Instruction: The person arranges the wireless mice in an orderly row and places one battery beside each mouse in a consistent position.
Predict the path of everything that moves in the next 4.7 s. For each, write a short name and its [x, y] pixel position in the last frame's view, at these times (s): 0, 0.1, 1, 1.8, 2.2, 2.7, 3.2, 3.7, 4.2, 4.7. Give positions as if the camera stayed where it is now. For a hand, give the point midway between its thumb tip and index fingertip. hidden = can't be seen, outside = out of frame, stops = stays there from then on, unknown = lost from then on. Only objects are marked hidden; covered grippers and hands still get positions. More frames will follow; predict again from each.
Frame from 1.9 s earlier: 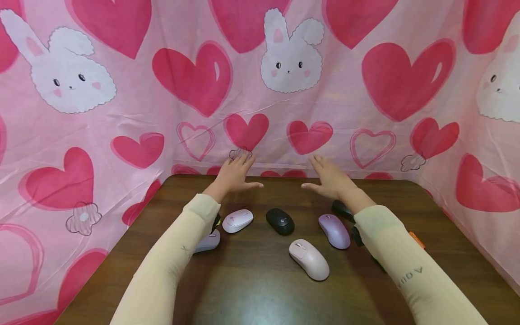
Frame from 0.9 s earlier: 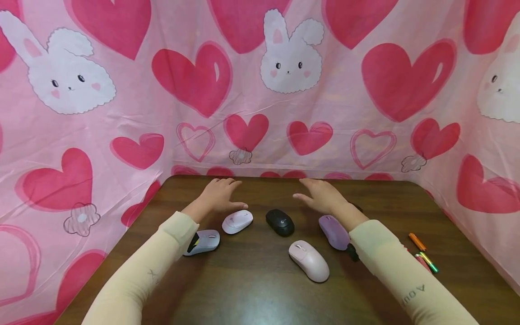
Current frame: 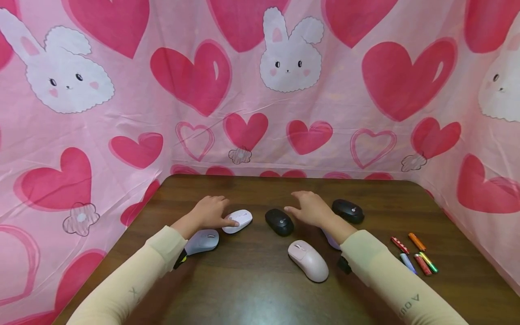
white wireless mouse: [238, 220] [238, 220] [238, 220] [238, 220] [238, 220] [239, 216] [232, 198] [229, 185] stops
left hand: [232, 219] [230, 224] [227, 231] [229, 230] [230, 229] [229, 225] [224, 207] [222, 193] stops
right hand: [289, 203] [288, 206] [282, 223] [282, 231] stops

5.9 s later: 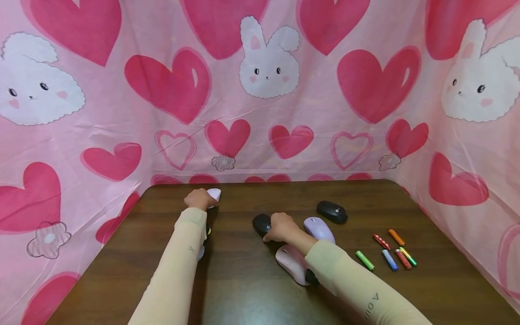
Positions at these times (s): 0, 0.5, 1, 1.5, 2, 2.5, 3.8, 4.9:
small black wireless mouse: [262, 225] [262, 222] [263, 210] [266, 199] [267, 191] [270, 192] stops
right hand: [268, 238] [268, 235] [267, 222] [269, 209] [268, 200] [271, 200] stops

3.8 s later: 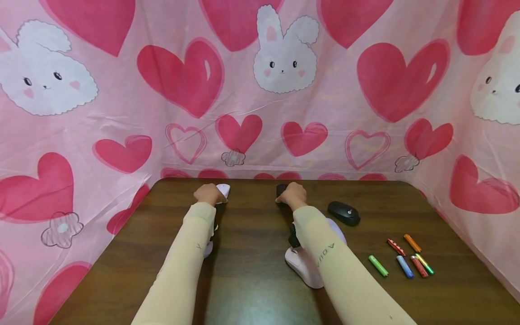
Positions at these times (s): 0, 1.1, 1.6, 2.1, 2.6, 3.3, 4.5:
right hand: [283, 197] [284, 196] [293, 189] [308, 182] [326, 185] [347, 200] [351, 218]

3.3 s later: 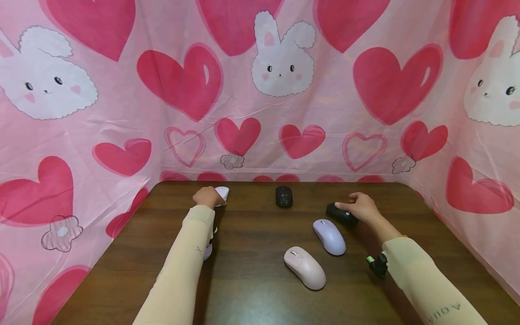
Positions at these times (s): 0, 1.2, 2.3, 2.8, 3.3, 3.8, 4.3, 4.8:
black wireless mouse with logo: [341, 214] [341, 213] [341, 203] [341, 195] stops
right hand: [345, 201] [349, 219] [349, 210] [346, 201] stops

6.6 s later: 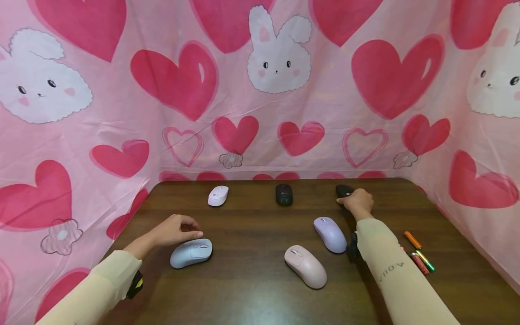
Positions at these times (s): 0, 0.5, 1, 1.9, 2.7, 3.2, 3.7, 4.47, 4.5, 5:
light blue wireless mouse: [191, 253] [191, 252] [191, 252] [199, 238] [212, 222] [211, 219] stops
left hand: [199, 236] [190, 252] [189, 259] [192, 246] [203, 233] stops

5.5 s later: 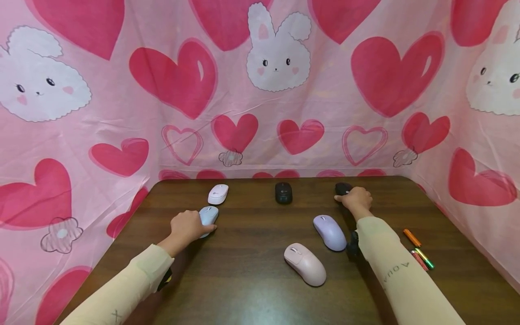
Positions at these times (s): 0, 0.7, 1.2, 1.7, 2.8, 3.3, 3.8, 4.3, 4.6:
pink wireless mouse: [305, 264] [305, 264] [305, 264] [305, 264] [303, 262] [303, 262] [302, 262] [297, 250] [294, 242]
right hand: [348, 197] [344, 192] [328, 196] [314, 218] [305, 271] [306, 273] [307, 272] [302, 260] [297, 252]

